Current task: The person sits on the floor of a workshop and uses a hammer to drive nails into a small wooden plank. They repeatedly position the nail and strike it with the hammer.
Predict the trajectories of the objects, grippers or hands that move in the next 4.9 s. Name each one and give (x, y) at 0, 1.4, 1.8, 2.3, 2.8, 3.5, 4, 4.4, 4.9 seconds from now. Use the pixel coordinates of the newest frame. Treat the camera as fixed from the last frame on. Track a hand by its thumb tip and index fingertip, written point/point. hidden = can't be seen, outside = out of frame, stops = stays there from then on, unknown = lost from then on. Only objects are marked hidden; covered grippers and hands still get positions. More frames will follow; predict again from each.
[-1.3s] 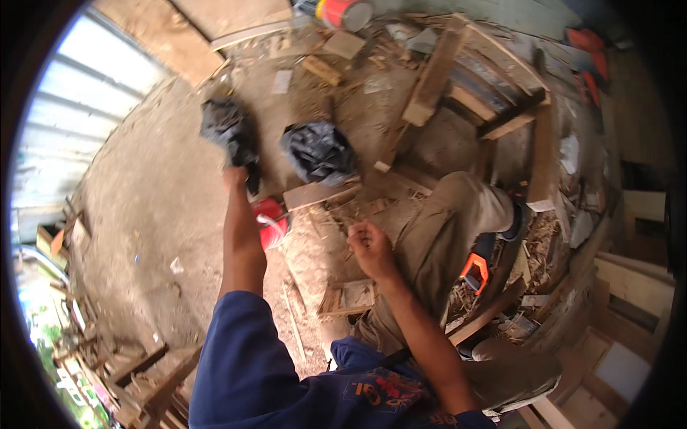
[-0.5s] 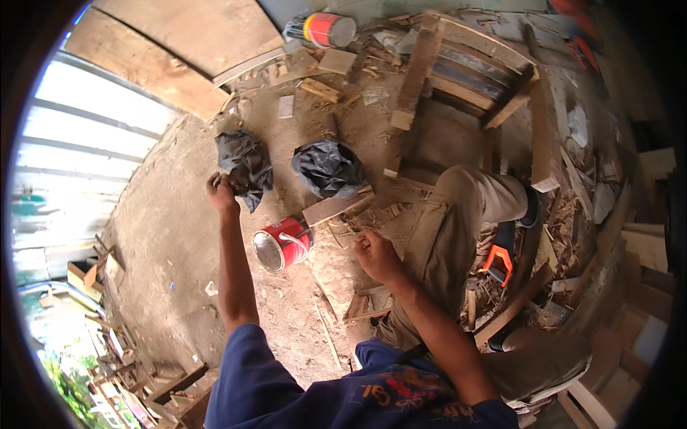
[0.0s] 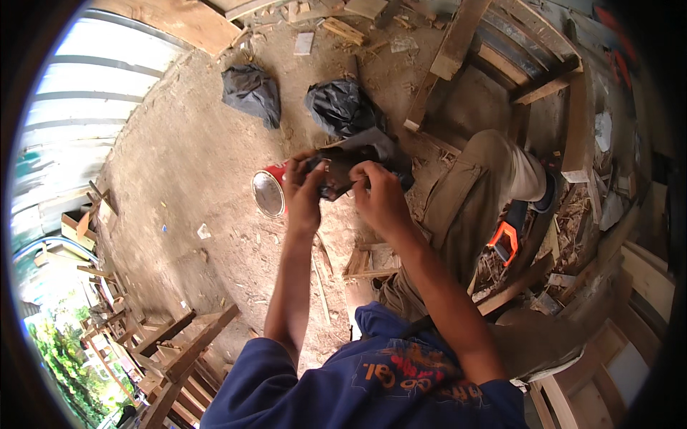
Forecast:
small black plastic bag: (360, 163) (385, 177) (398, 174) (389, 181) (389, 181) (389, 181) (389, 181) hidden hidden
small metal nails: hidden hidden hidden hidden hidden hidden (343, 172) (466, 179) (541, 278)
left hand: (321, 166)/(315, 152) (391, 173)/(391, 158) (373, 163)/(383, 155) (366, 179)/(364, 175) (367, 181)/(367, 180) (378, 171)/(379, 169) (338, 166)/(339, 163) (463, 162)/(466, 162) (548, 265)/(548, 261)
right hand: (362, 181)/(358, 174) (420, 166)/(413, 149) (418, 159)/(414, 149) (411, 153)/(408, 148) (407, 152)/(405, 148) (408, 152)/(405, 148) (401, 151)/(398, 150) (533, 208)/(523, 210) (452, 273)/(459, 270)

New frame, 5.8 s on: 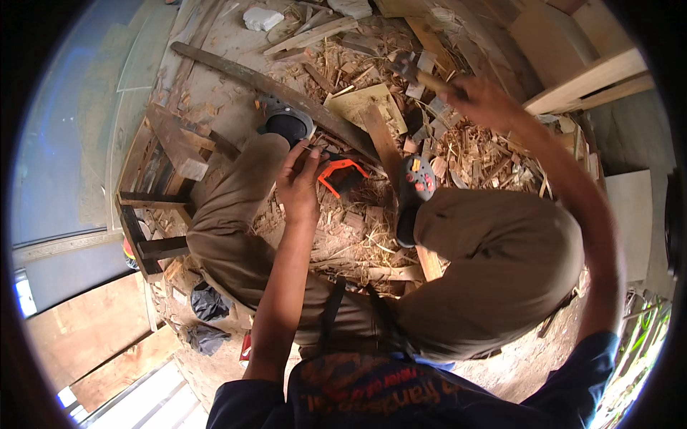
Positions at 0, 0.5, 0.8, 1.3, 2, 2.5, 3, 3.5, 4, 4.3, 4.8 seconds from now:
claw hammer with wooden handle: (427, 79) (413, 132) (425, 140) (425, 141) (420, 143) (396, 136) (395, 140) (399, 137) (417, 133) (417, 135) (412, 137)
small metal nails: (313, 147) (357, 121) (364, 124) (366, 126) stops
left hand: (311, 153)/(306, 144) (358, 122)/(356, 120) (365, 125)/(363, 123) (368, 128)/(366, 125) (370, 129)/(369, 125) (369, 132)/(369, 126) (369, 134)/(369, 127) (372, 130)/(373, 123) (365, 128)/(364, 126) stops
right hand: (438, 96)/(454, 101) (413, 146)/(421, 156) (422, 150)/(429, 165) (420, 150)/(427, 167) (414, 155)/(423, 165) (395, 153)/(403, 141) (393, 155)/(400, 140) (398, 153)/(407, 136) (412, 147)/(421, 155) (411, 149)/(419, 157) (407, 151)/(416, 159)

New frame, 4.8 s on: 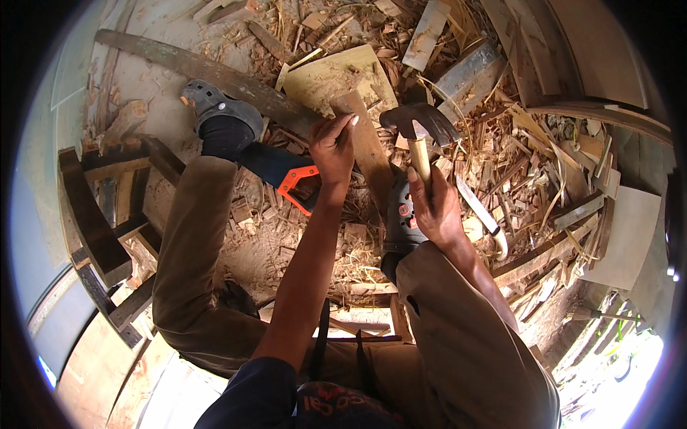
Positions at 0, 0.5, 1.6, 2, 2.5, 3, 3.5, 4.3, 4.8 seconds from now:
claw hammer with wooden handle: (420, 150) (397, 148) (398, 138) (412, 145) (402, 146) (403, 153) (422, 146) (428, 163) (429, 165)
small metal nails: (353, 118) hidden (357, 121) (367, 118) (363, 119) (360, 119) (324, 125) (349, 115) (354, 111)
left hand: (352, 123)/(349, 116) (353, 124)/(351, 115) (359, 123)/(356, 115) (360, 122)/(357, 117) (357, 121)/(353, 117) (360, 125)/(356, 120) (331, 124)/(332, 118) (347, 118)/(347, 110) (352, 113)/(349, 108)
right hand: (410, 177)/(422, 182) (397, 183)/(404, 166) (393, 171)/(406, 145) (396, 174)/(407, 152) (395, 174)/(407, 141) (393, 187)/(404, 157) (412, 172)/(422, 176) (418, 185)/(426, 199) (420, 185)/(427, 200)

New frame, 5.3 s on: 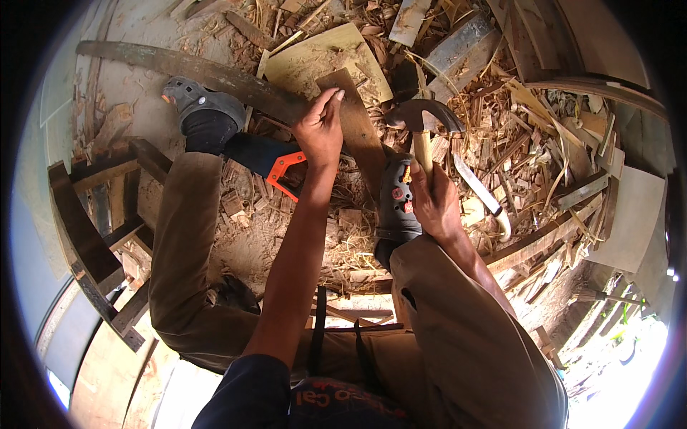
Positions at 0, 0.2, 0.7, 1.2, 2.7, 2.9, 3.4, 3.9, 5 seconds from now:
claw hammer with wooden handle: (422, 144) (422, 144) (411, 137) (381, 125) (393, 124) (389, 118) (385, 123) (423, 137) (423, 139)
small metal nails: (340, 92) (342, 91) (345, 98) hidden (354, 97) (353, 97) (351, 97) (350, 97) (342, 96)
left hand: (337, 95)/(335, 89) (338, 95)/(336, 89) (342, 102)/(339, 94) (345, 105)/(341, 94) (347, 102)/(345, 94) (347, 101)/(345, 93) (349, 103)/(347, 96) (346, 101)/(344, 93) (341, 99)/(336, 94)
right hand: (414, 167)/(423, 182) (414, 166)/(422, 181) (403, 165)/(415, 168) (379, 156)/(395, 139) (386, 154)/(401, 124) (385, 148)/(398, 125) (387, 150)/(402, 133) (410, 157)/(421, 160) (412, 163)/(425, 170)

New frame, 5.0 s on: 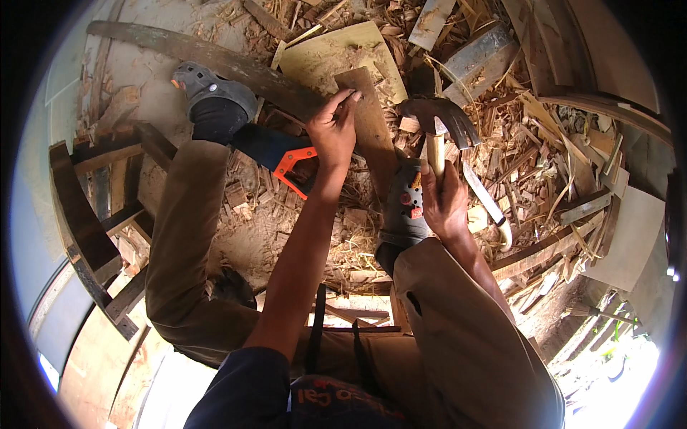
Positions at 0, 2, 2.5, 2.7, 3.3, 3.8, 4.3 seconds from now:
claw hammer with wooden handle: (436, 145) (399, 128) (400, 122) (412, 118) (446, 138) (440, 141) (440, 145)
small metal nails: (356, 94) hidden hidden (366, 100) (365, 98) (364, 97) (349, 110)
right hand: (423, 168)/(435, 176) (397, 160)/(412, 135) (401, 153)/(416, 128) (402, 148)/(418, 128) (433, 161)/(442, 173) (429, 163)/(440, 174) (428, 167)/(436, 179)

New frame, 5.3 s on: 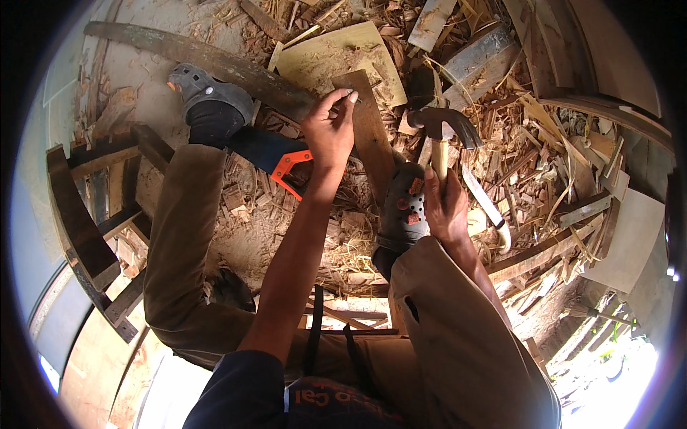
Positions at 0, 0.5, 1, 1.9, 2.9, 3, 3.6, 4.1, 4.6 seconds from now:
claw hammer with wooden handle: (440, 149) (421, 138) (426, 141) (409, 137) (396, 135) (402, 138) (399, 139) (403, 142) (427, 144)
small metal nails: (353, 94) (356, 99) (369, 101) hidden hidden hidden hidden hidden hidden
left hand: (353, 96)/(348, 92) (355, 102)/(353, 96) (360, 102)/(362, 97) (358, 105)/(355, 97) (358, 106)/(356, 98) (357, 106)/(356, 96) (359, 107)/(354, 98) (358, 104)/(357, 98) (364, 114)/(359, 97)
right hand: (429, 170)/(432, 184) (408, 168)/(422, 171) (412, 172)/(426, 176) (397, 159)/(410, 149) (399, 168)/(410, 148) (400, 172)/(412, 149) (397, 167)/(412, 149) (400, 168)/(411, 147) (415, 172)/(428, 170)

